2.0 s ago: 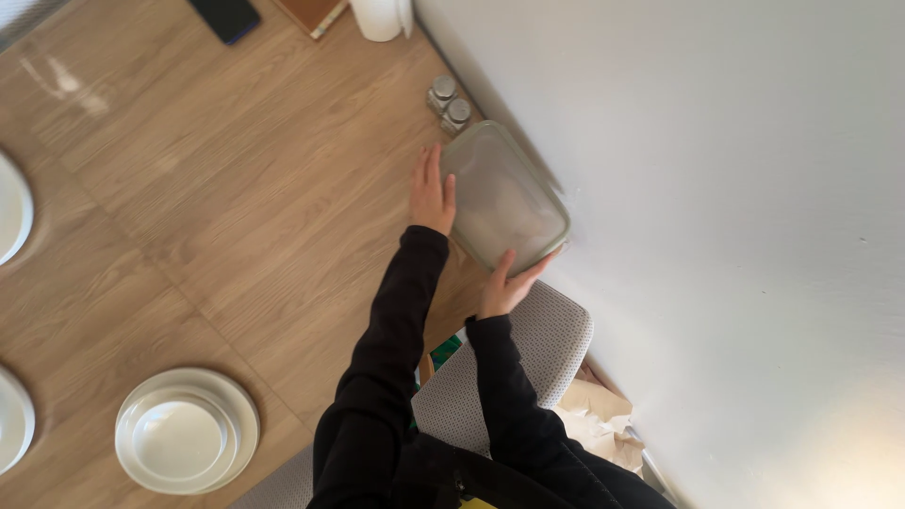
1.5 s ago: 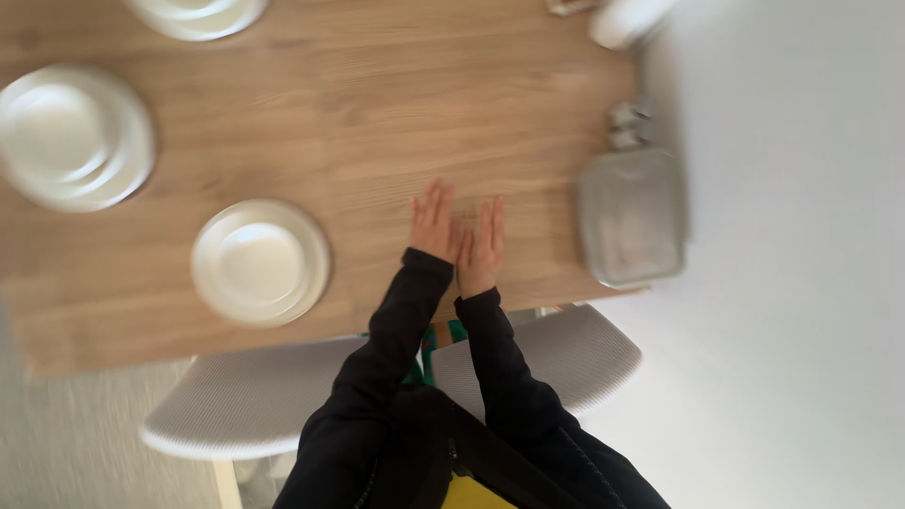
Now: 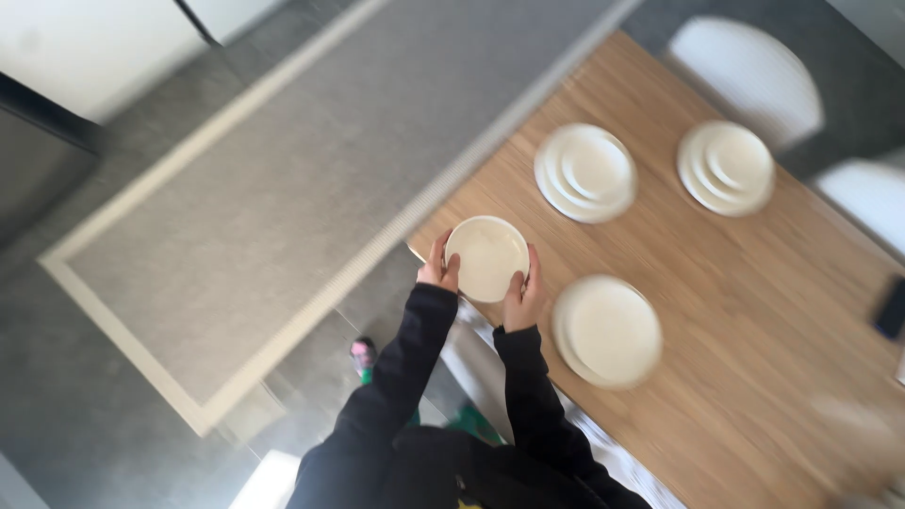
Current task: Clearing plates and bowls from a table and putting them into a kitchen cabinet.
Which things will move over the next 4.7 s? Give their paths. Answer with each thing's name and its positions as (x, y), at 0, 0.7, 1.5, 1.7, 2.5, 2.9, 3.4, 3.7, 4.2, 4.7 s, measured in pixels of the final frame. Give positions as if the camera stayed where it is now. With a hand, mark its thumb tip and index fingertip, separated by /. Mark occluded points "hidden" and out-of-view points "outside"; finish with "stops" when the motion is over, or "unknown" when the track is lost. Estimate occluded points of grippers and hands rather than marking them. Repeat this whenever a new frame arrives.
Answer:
small white bowl: (486, 257) (293, 46) outside outside outside outside outside outside outside outside
left hand: (456, 259)/(451, 233) (288, 74)/(284, 63) outside outside outside outside outside outside outside outside
right hand: (520, 274)/(531, 247) (342, 74)/(349, 45) outside outside outside outside outside outside outside outside

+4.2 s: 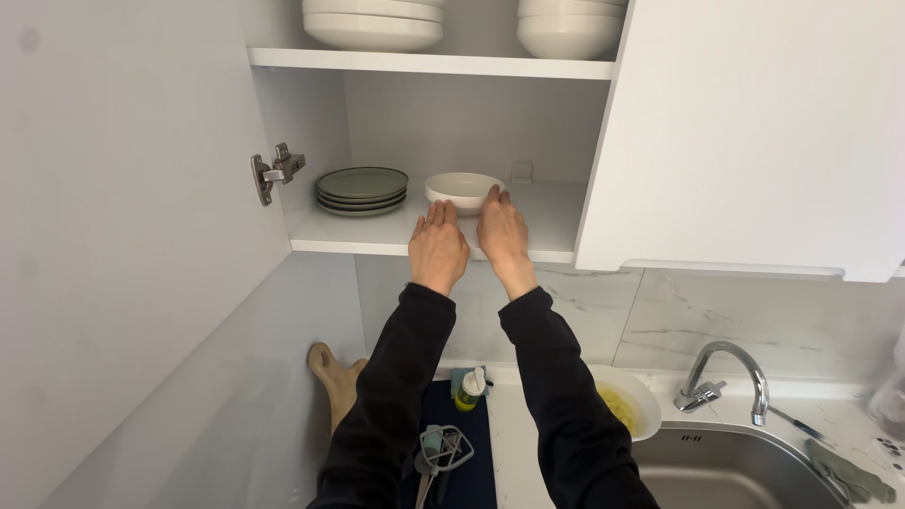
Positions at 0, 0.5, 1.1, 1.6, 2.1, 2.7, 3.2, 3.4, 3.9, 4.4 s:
white cabinet door: (752, 139) (764, 159) (828, 251) outside outside outside hidden hidden hidden hidden
left hand: (452, 232)/(446, 205) (527, 259)/(535, 224) (700, 383)/(742, 320) outside outside unknown
right hand: (488, 213)/(497, 192) (574, 218)/(559, 209) (761, 341)/(776, 310) outside outside unknown

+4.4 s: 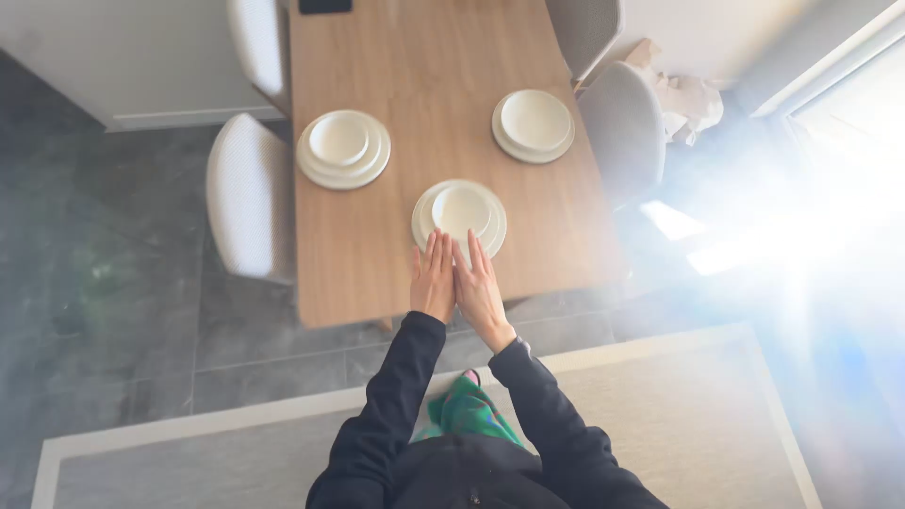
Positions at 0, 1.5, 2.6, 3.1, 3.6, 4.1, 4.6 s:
small white bowl: (461, 211) (518, 239) outside outside hidden hidden hidden
left hand: (450, 269)/(449, 235) (491, 217)/(507, 207) outside outside unknown
right hand: (455, 268)/(451, 241) (550, 252)/(556, 235) outside outside unknown

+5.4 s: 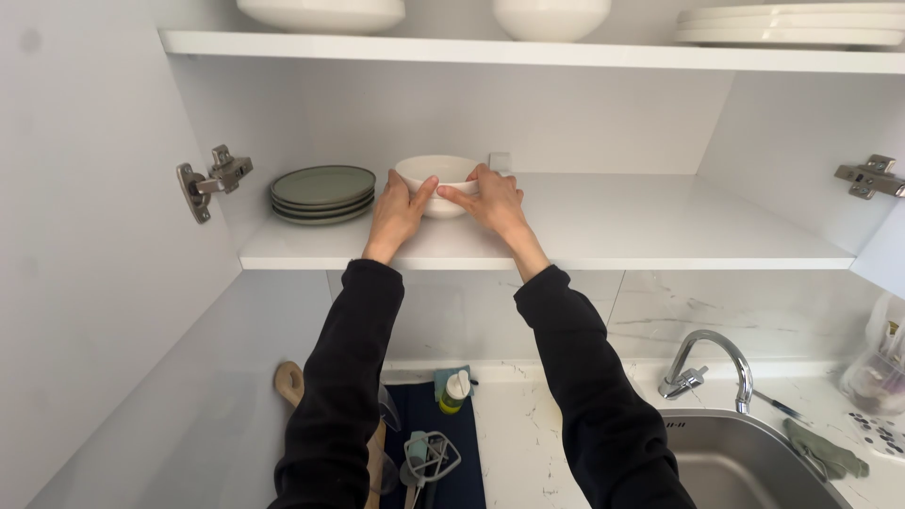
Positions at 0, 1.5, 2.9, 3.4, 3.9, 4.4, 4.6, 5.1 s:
left hand: (438, 178)/(394, 176) outside unknown
right hand: (440, 193)/(468, 189) outside unknown

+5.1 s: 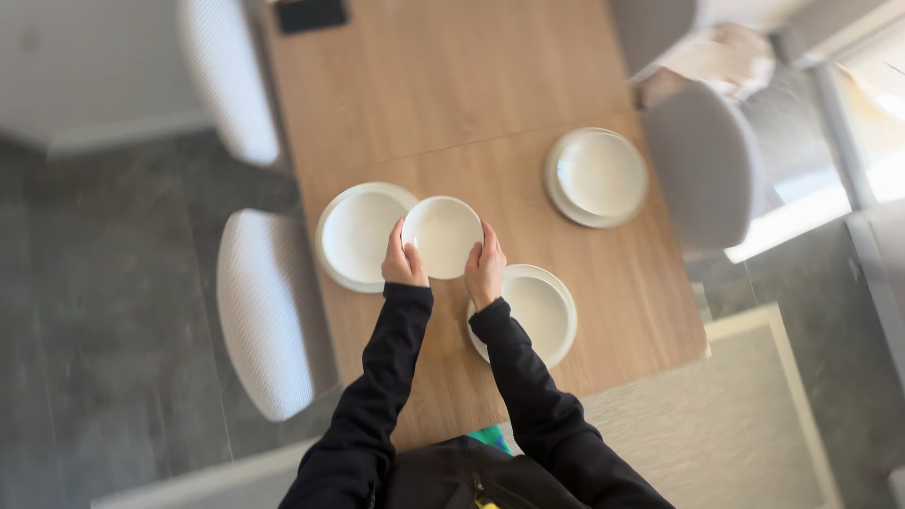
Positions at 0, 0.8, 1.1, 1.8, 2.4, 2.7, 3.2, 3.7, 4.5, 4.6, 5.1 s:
small white bowl: (441, 236) outside outside outside hidden hidden hidden hidden hidden hidden hidden
left hand: (406, 246)/(403, 219) outside outside outside outside unknown
right hand: (480, 247)/(482, 221) outside outside outside unknown

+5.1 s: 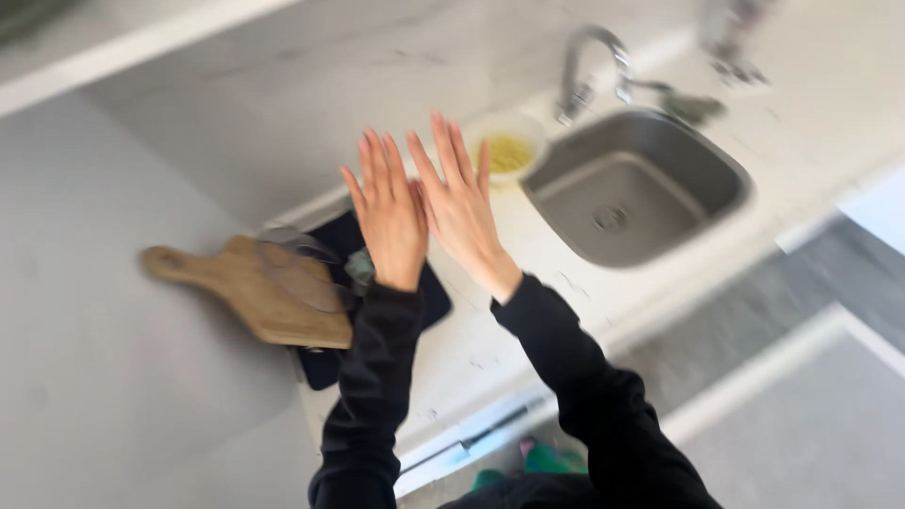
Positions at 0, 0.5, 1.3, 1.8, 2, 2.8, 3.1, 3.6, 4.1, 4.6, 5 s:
white deep plate: hidden hidden hidden hidden hidden outside hidden outside outside (807, 502) (622, 275)
left hand: (414, 181)/(390, 138) (708, 412)/(734, 377) outside unknown
right hand: (421, 176)/(410, 134) (723, 425)/(764, 400) outside unknown

